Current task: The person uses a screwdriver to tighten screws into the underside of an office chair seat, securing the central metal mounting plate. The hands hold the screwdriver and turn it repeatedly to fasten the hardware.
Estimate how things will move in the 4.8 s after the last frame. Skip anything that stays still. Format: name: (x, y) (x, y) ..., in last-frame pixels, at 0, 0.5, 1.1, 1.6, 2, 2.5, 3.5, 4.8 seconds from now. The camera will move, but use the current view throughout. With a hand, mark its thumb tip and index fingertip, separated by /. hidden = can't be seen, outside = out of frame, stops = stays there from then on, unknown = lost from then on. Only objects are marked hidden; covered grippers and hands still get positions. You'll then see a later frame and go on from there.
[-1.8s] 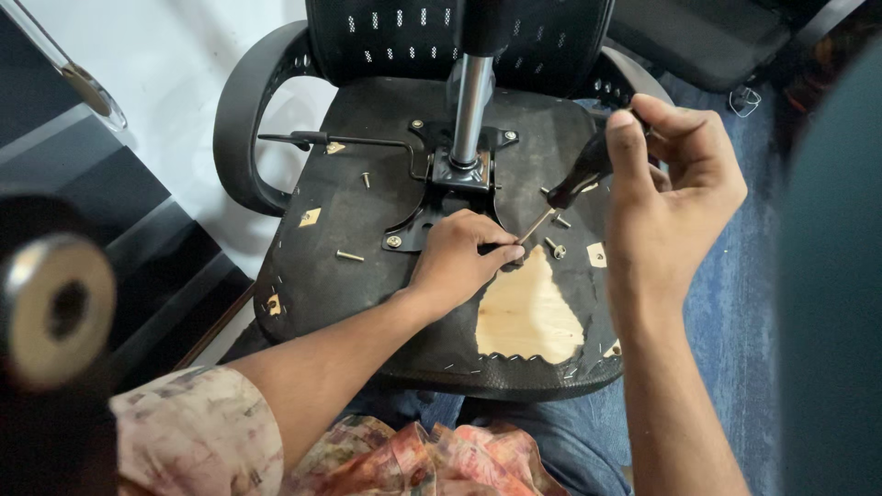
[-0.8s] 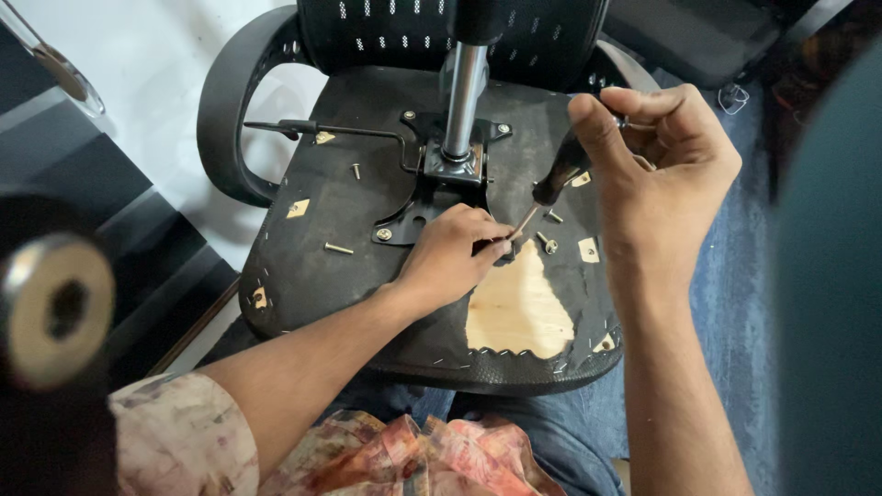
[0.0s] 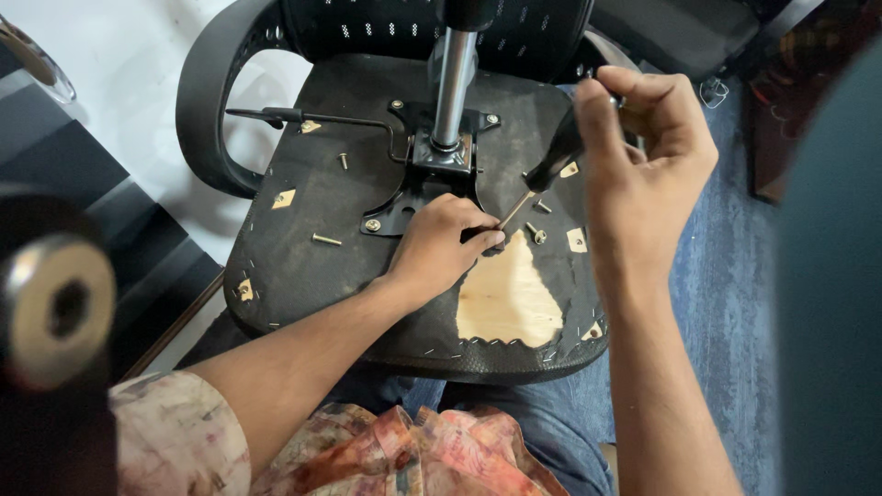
right hand: (590, 78)/(602, 79) (582, 89)/(600, 91) (591, 90)/(593, 88) (606, 98)/(617, 82) (605, 82)/(608, 69) (583, 87)/(601, 71) (578, 76)/(602, 87) (570, 88)/(592, 90)

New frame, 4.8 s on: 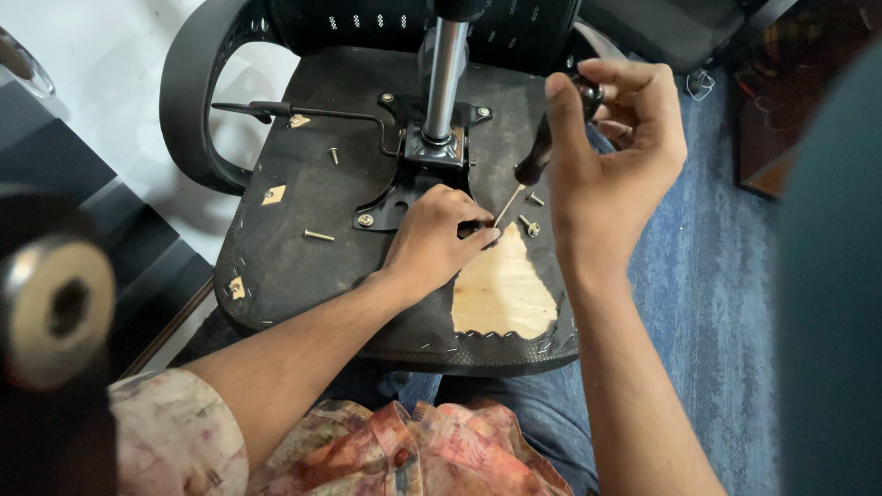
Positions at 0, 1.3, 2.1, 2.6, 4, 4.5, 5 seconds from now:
right hand: (562, 76)/(585, 76) (556, 73)/(586, 89) (557, 75)/(587, 95) (575, 90)/(579, 91) (571, 96)/(576, 94) (559, 92)/(566, 93) (547, 75)/(570, 85)

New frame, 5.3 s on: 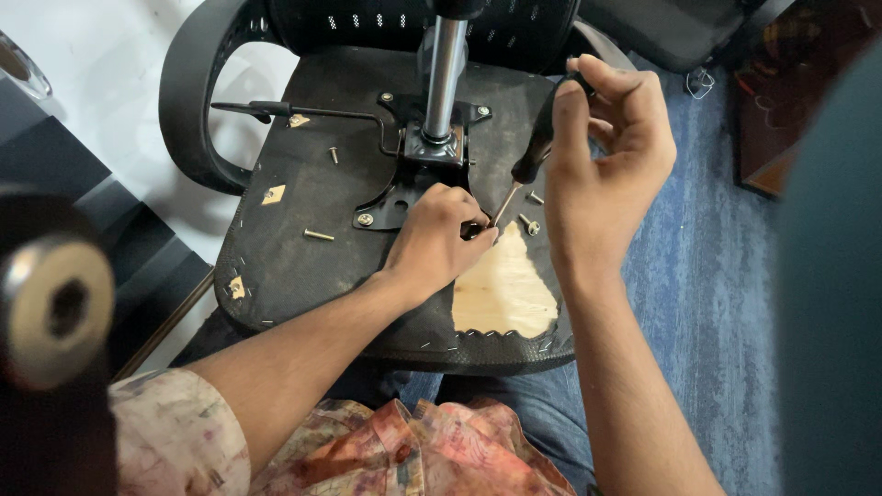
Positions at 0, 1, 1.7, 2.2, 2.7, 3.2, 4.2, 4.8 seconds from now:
right hand: (569, 84)/(576, 79) (552, 78)/(579, 91) (557, 75)/(577, 84) (560, 74)/(583, 90) (578, 90)/(580, 88) (565, 76)/(575, 67) (558, 75)/(577, 87) (576, 62)/(582, 82)

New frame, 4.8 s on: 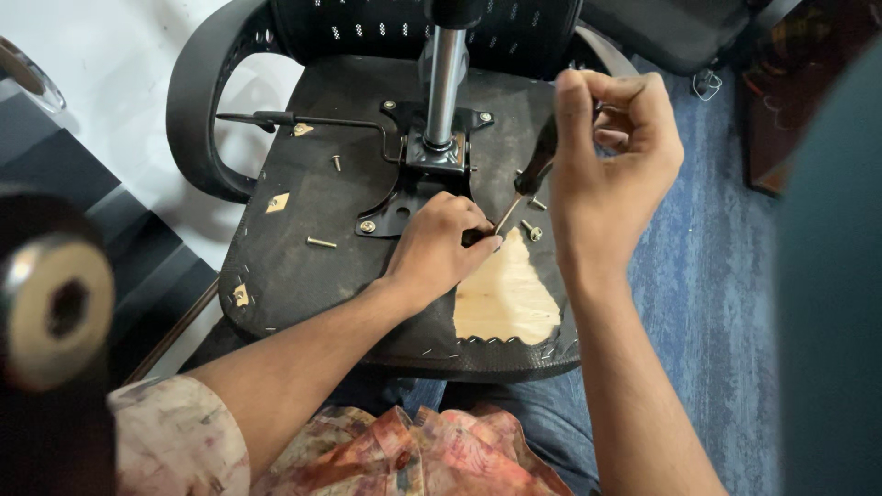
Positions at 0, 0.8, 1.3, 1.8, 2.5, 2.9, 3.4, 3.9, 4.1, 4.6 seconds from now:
right hand: (569, 66)/(576, 85) (582, 83)/(592, 98) (592, 93)/(591, 97) (582, 85)/(591, 99) (565, 93)/(571, 92) (577, 82)/(583, 82) (569, 86)/(575, 106) (580, 92)/(592, 102) (569, 84)/(587, 83) (556, 89)/(576, 93)

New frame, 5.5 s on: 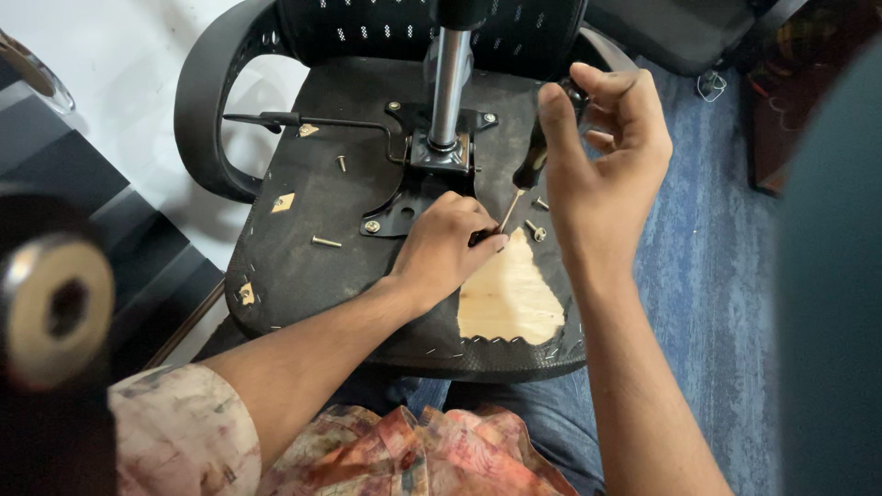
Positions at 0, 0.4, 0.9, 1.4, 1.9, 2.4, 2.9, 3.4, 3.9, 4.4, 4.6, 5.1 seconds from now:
right hand: (552, 89)/(572, 88) (566, 98)/(581, 91) (563, 92)/(567, 86) (555, 81)/(564, 95) (560, 98)/(573, 100) (562, 98)/(576, 105) (571, 98)/(578, 100) (567, 106)/(574, 107) (558, 87)/(571, 101) (551, 87)/(570, 101) (571, 84)/(590, 100) (575, 108)/(577, 117)

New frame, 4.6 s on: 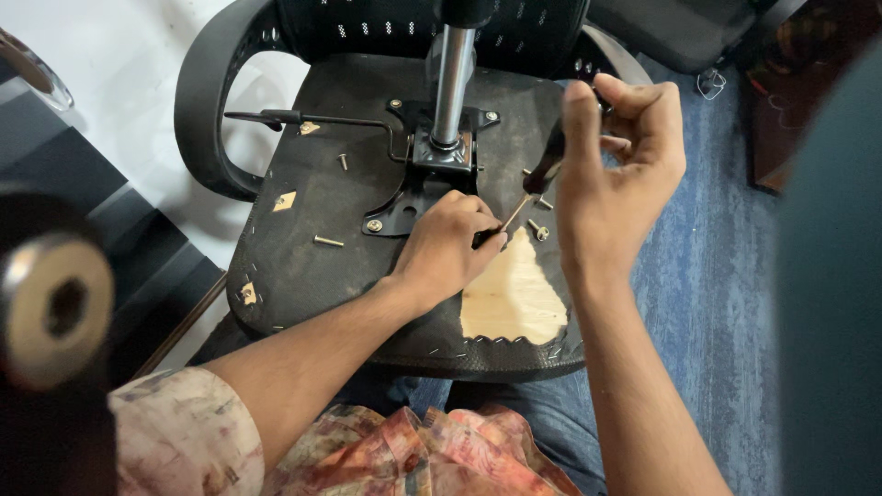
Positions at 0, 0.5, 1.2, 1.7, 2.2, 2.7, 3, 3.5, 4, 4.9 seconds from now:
right hand: (579, 81)/(598, 97) (582, 105)/(585, 115) (547, 88)/(574, 105) (556, 91)/(581, 107) (572, 96)/(575, 95) (580, 104)/(584, 101) (564, 86)/(570, 87) (579, 87)/(581, 85) (576, 97)/(585, 94) (573, 96)/(581, 93)

